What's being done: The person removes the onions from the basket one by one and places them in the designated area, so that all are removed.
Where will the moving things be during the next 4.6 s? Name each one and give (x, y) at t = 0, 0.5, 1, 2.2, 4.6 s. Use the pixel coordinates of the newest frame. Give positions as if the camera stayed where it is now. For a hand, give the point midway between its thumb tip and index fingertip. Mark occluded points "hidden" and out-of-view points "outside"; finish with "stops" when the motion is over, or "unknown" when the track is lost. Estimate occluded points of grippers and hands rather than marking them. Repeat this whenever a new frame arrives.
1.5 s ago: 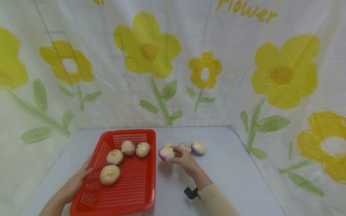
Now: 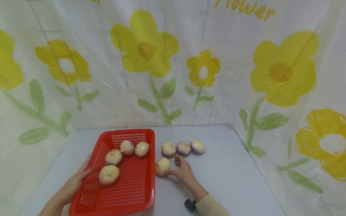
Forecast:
purple and cream onion: (142, 149) (142, 149) (142, 149) (142, 149) (133, 157)
right hand: (166, 164) (165, 164) (167, 163) (159, 146) (130, 156)

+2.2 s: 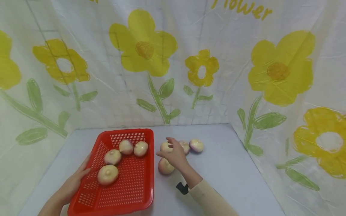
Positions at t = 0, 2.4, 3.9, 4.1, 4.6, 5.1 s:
purple and cream onion: (141, 149) (132, 156) (136, 143) (143, 142) (162, 144) (176, 152)
right hand: (158, 145) (129, 155) (133, 140) (140, 138) (159, 140) (175, 148)

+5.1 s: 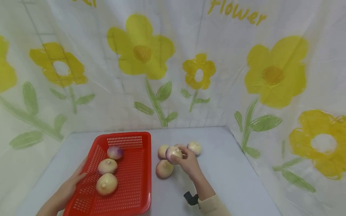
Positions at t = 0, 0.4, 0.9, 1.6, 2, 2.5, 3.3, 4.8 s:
purple and cream onion: (174, 155) (183, 161) (182, 165) stops
right hand: (173, 151) (181, 158) (181, 162) (181, 162) (180, 162) (180, 162) (183, 161) (145, 148)

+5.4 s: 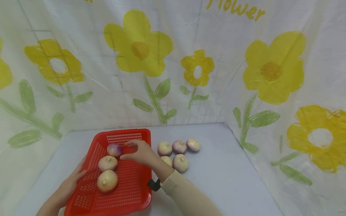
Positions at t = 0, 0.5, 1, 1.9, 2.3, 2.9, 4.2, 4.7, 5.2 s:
pale cream onion: (107, 181) (107, 181) (107, 181) (107, 182) (103, 186) (101, 193) (114, 166) (127, 155) (146, 149)
right hand: (119, 151) (108, 162) (100, 172) (101, 177) (103, 182) (101, 192) (112, 165) (125, 154) (146, 148)

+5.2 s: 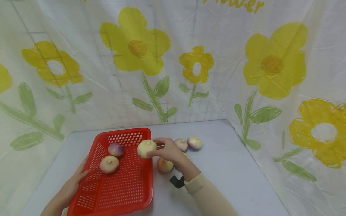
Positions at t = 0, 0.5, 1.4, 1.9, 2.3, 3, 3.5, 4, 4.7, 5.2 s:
pale cream onion: (146, 149) (166, 146) (191, 149) (197, 154) stops
right hand: (147, 147) (166, 145) (192, 148) (198, 154) (199, 156) (199, 156) (199, 156) (198, 154) (200, 153) (193, 140)

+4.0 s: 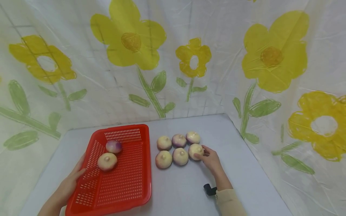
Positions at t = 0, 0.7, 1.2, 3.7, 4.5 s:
purple and cream onion: (107, 161) (107, 161) (107, 161) hidden (116, 158)
right hand: (197, 149) (199, 149) (191, 137) unknown

